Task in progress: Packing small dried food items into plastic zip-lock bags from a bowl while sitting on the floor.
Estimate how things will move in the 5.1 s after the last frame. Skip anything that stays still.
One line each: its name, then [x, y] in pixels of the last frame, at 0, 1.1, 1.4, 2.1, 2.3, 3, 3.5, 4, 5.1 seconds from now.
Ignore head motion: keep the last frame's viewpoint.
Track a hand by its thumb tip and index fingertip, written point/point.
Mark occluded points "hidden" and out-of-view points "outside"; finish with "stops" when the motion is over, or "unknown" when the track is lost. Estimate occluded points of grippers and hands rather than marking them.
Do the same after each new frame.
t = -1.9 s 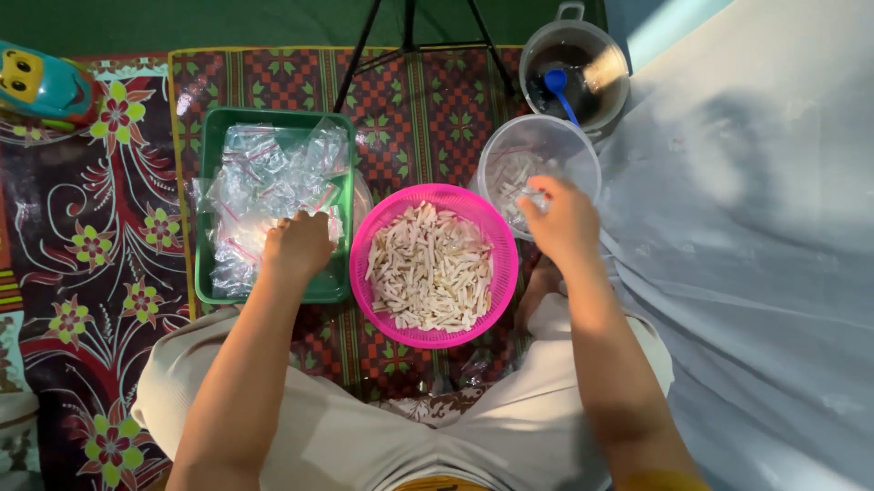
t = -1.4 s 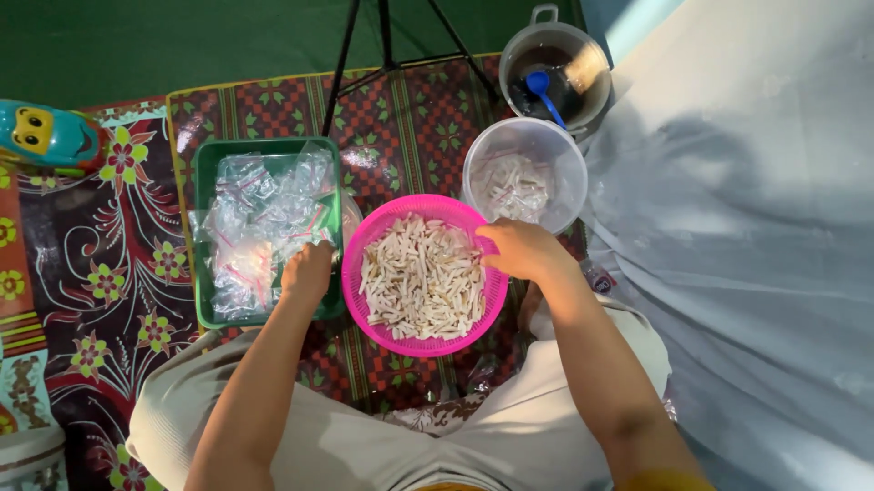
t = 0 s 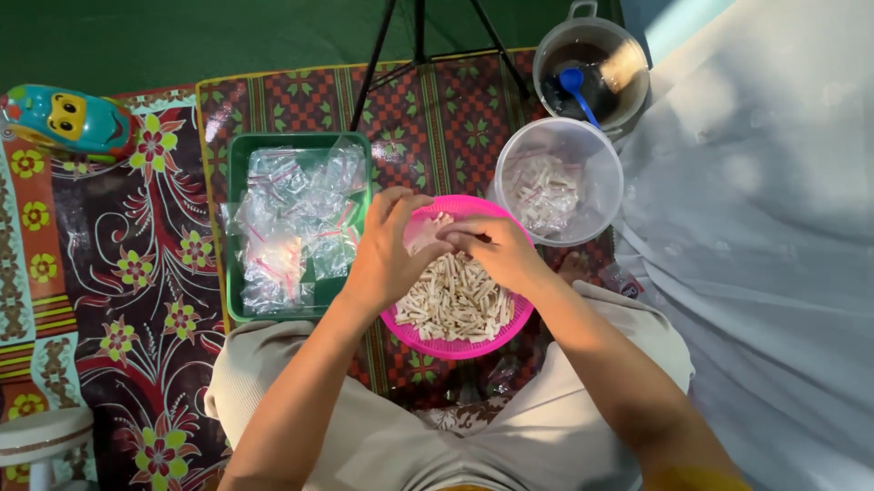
small clear zip-lock bag: [429, 235] [441, 221] [442, 228] [446, 235] [448, 232] [448, 235] [451, 238] hidden hidden
small clear zip-lock bag: hidden [460, 181] [456, 191] hidden hidden hidden hidden [491, 243] hidden
left hand: [449, 247]/[429, 201] [439, 236]/[427, 212] [442, 247]/[433, 214] [440, 245]/[443, 241] [438, 243]/[441, 239] [443, 240]/[441, 242] [438, 240]/[447, 236] outside outside
right hand: [450, 235]/[441, 231] [453, 244]/[459, 210] [462, 214]/[462, 200] [446, 233]/[449, 226] [442, 236]/[461, 225] [453, 233]/[458, 229] [452, 242]/[459, 235] [447, 263]/[445, 269] [437, 274]/[428, 271]

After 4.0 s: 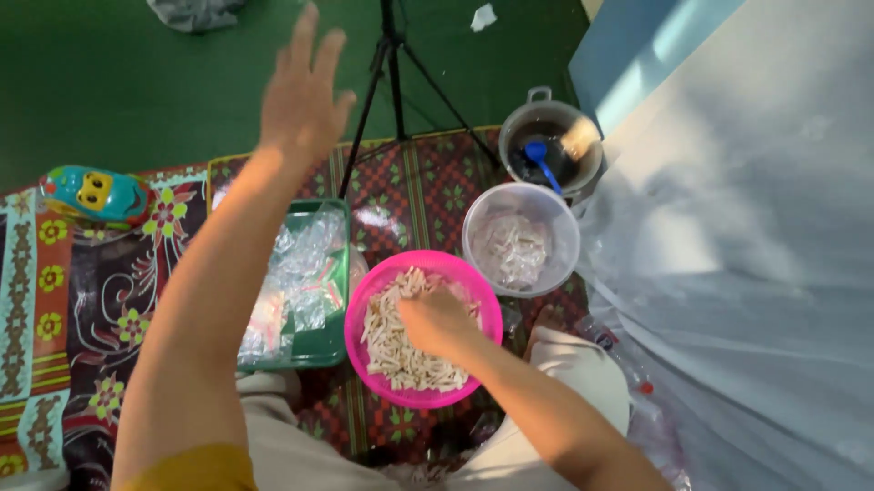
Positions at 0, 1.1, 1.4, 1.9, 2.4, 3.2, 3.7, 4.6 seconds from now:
left hand: [343, 98]/[337, 34] [322, 5]/outside [320, 10]/outside [318, 12]/outside [313, 5]/outside [311, 6]/outside [315, 32]/outside outside
right hand: [419, 318]/[418, 324] [409, 329]/[401, 326] [407, 330]/[401, 329] [406, 329]/[401, 328] [402, 341]/[391, 333] [398, 338]/[397, 335] [405, 334]/[402, 336] [403, 342]/[402, 340]

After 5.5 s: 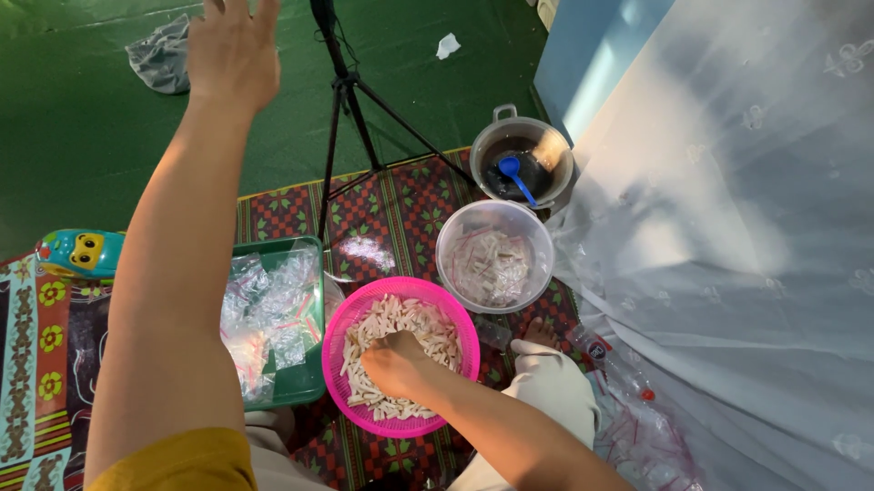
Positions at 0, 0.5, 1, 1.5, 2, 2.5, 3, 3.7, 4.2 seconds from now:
left hand: [256, 48]/outside [258, 48]/outside [339, 253]/[335, 236] [276, 163]/[252, 106] [237, 52]/[225, 45] [240, 56]/[217, 22] [232, 48]/[217, 29] [393, 328]/[390, 318] [392, 339]/[389, 318]
right hand: [393, 372]/[394, 376] [391, 374]/[392, 376] [381, 367]/[391, 381] [398, 368]/[399, 373] [394, 364]/[396, 369] [397, 373]/[397, 376] [392, 370]/[394, 375] [402, 320]/[405, 315] [394, 324]/[402, 323]

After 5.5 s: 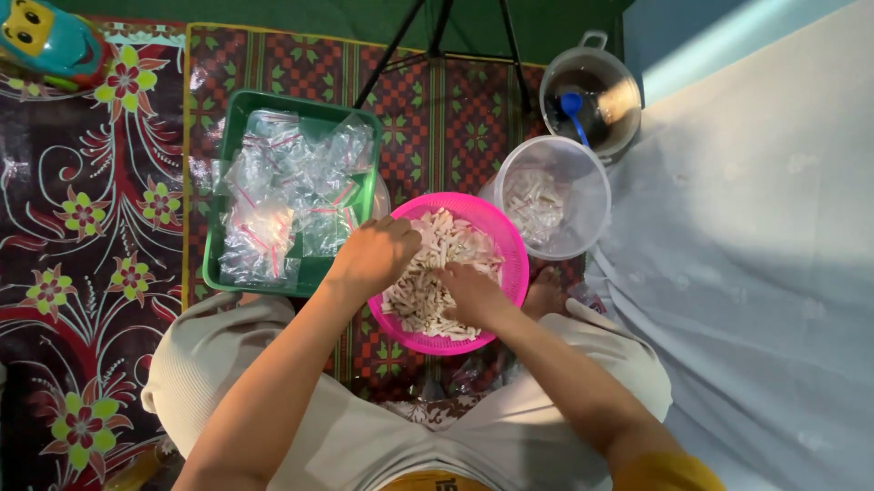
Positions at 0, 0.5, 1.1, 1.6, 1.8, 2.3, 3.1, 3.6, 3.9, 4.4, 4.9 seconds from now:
small clear zip-lock bag: [423, 247] [427, 248] [428, 248] [430, 251] [437, 238] [456, 224] [434, 234] [434, 243] [437, 238] [449, 237] [446, 265]
left hand: [417, 240]/[407, 247] [418, 255]/[408, 257] [422, 258]/[410, 261] [418, 260]/[410, 257] [424, 245]/[414, 252] [443, 222]/[436, 233] [418, 236]/[414, 238] [415, 243]/[404, 250] [418, 249]/[409, 253] [443, 254]/[440, 251] [430, 270]/[435, 264]
right hand: [446, 315]/[437, 273] [432, 319]/[430, 293] [440, 316]/[430, 304] [460, 282]/[454, 276] [470, 240]/[468, 231] [476, 222]/[470, 210] [464, 269]/[454, 255] [450, 264]/[452, 261] [446, 233]/[447, 226] [454, 229]/[462, 216] [446, 284]/[454, 277]

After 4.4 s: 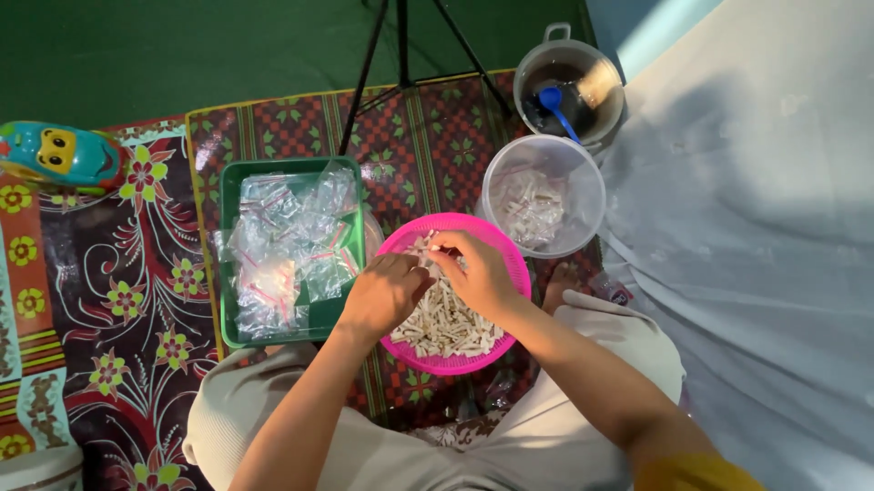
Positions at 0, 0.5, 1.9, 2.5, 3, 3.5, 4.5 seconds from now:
pink plastic colander: [449, 293] [449, 293] [449, 293] [449, 293] [444, 272] [442, 274] [443, 296]
small clear zip-lock bag: [427, 262] [431, 289] [441, 399] [495, 328] hidden hidden hidden
small clear zip-lock bag: [475, 259] [475, 259] [475, 259] [475, 259] [475, 259] [475, 259] [460, 280]
left hand: [426, 278]/[423, 275] [418, 295]/[422, 289] [431, 395]/[436, 377] [421, 369]/[409, 347] [412, 333]/[399, 325] [405, 327]/[394, 320] [414, 304]/[411, 271]
right hand: [429, 253]/[434, 240] [431, 307]/[439, 299] [440, 393]/[443, 386] [504, 327]/[504, 324] [501, 314]/[509, 297] [486, 316]/[488, 295] [458, 280]/[455, 273]

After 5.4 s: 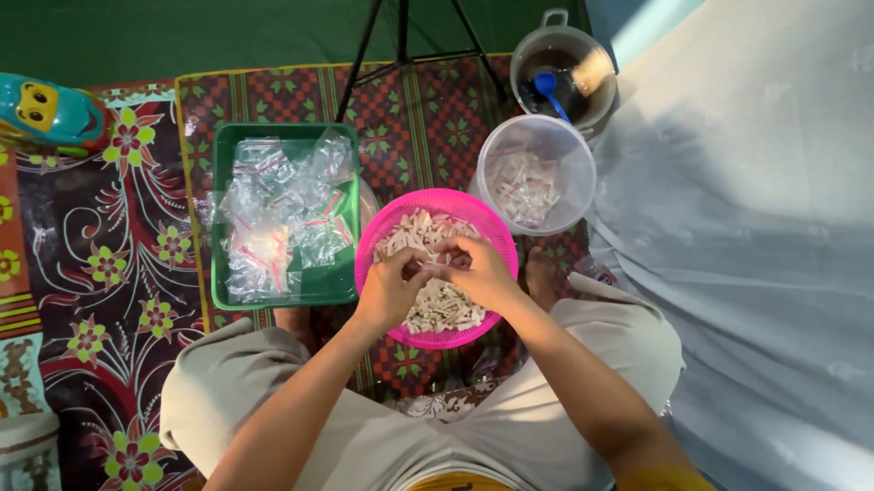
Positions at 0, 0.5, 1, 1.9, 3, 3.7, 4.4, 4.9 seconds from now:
small clear zip-lock bag: [432, 263] [435, 267] [422, 275] [434, 276] [442, 271] [426, 260] [393, 247] [393, 249]
left hand: [429, 277]/[431, 265] [427, 272]/[428, 265] [419, 272]/[417, 270] [433, 284]/[434, 282] [414, 282]/[438, 275] [419, 269]/[419, 267] [384, 255]/[382, 255] [380, 264]/[383, 260]
right hand: [430, 272]/[435, 252] [435, 267]/[441, 244] [474, 261]/[461, 258] [441, 268]/[442, 271] [452, 277]/[456, 279] [447, 269]/[442, 246] [451, 271]/[448, 246] [445, 277]/[434, 256]

